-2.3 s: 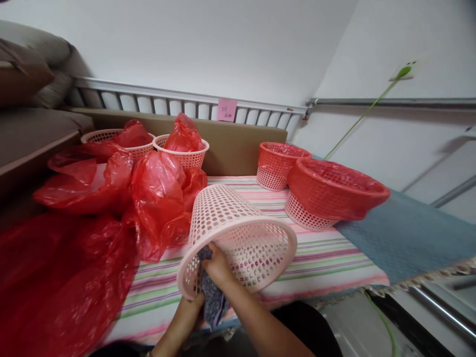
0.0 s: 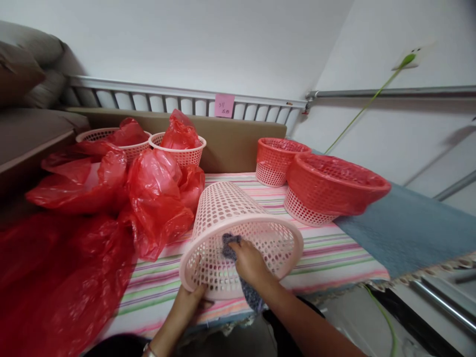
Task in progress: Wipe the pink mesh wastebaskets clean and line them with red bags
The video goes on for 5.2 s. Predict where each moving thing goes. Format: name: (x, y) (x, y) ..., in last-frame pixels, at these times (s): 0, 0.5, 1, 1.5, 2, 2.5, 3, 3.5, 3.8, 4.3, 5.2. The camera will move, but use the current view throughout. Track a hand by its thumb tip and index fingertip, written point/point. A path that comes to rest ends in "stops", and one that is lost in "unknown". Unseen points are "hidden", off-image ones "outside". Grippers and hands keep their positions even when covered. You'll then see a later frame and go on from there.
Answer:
blue-gray cleaning cloth: (241, 272) (208, 288) (233, 280) (214, 287) (235, 262) (232, 276) (206, 283) (233, 275) (222, 279) (231, 279) (240, 277)
left hand: (207, 277)/(203, 267) (209, 277)/(206, 261) (200, 274)/(196, 255) (206, 278)/(200, 258) (206, 274)/(201, 260) (211, 283)/(211, 272) (206, 279)/(204, 255) (201, 274)/(199, 257) (205, 279)/(203, 257) (202, 278)/(204, 267) (206, 282)/(205, 271)
right hand: (241, 257)/(229, 245) (207, 264)/(199, 242) (232, 261)/(224, 248) (212, 267)/(203, 248) (232, 245)/(228, 231) (230, 255)/(221, 246) (209, 255)/(203, 237) (232, 258)/(222, 247) (223, 254)/(217, 238) (230, 260)/(219, 249) (238, 260)/(226, 250)

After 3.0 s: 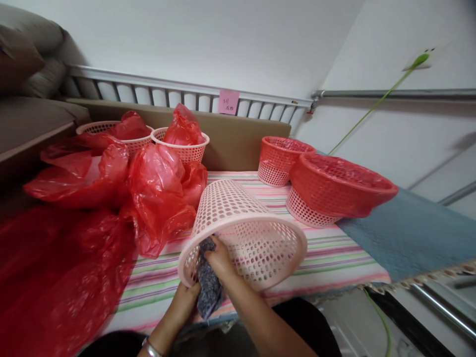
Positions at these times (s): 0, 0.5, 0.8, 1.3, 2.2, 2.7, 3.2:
blue-gray cleaning cloth: (207, 282) (234, 274) (223, 278) (233, 278) (241, 277) (237, 264) (231, 258)
left hand: (208, 278)/(206, 254) (203, 273)/(201, 255) (206, 277)/(205, 255) (204, 277)/(205, 266) (208, 281)/(207, 270) (209, 279)/(208, 264) (213, 282)/(208, 262)
right hand: (211, 254)/(205, 235) (234, 257)/(224, 246) (224, 253)/(219, 236) (232, 259)/(221, 247) (240, 259)/(228, 249) (242, 252)/(243, 235) (226, 242)/(221, 222)

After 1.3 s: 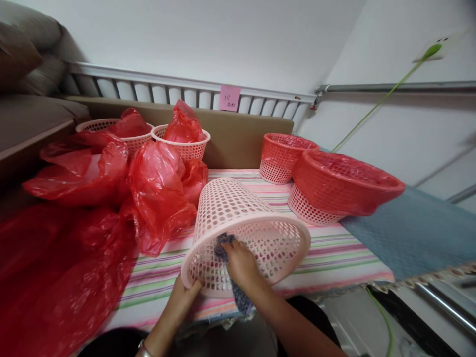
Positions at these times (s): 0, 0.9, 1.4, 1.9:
blue-gray cleaning cloth: (234, 277) (243, 276) (239, 262) (232, 256)
left hand: (205, 276)/(207, 264) (209, 280)/(208, 269) (210, 278)/(209, 263) (214, 281)/(209, 260)
right hand: (233, 258)/(222, 246) (241, 258)/(229, 248) (243, 251)/(244, 234) (227, 241)/(223, 221)

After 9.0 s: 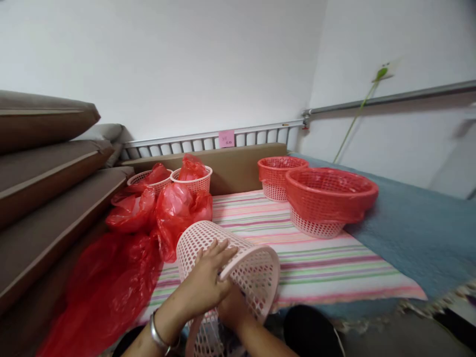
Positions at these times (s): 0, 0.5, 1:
pink mesh wastebasket: (227, 278) (239, 275) (236, 277)
left hand: (221, 281)/(237, 246) (228, 293)/(249, 260) (220, 267)/(220, 250)

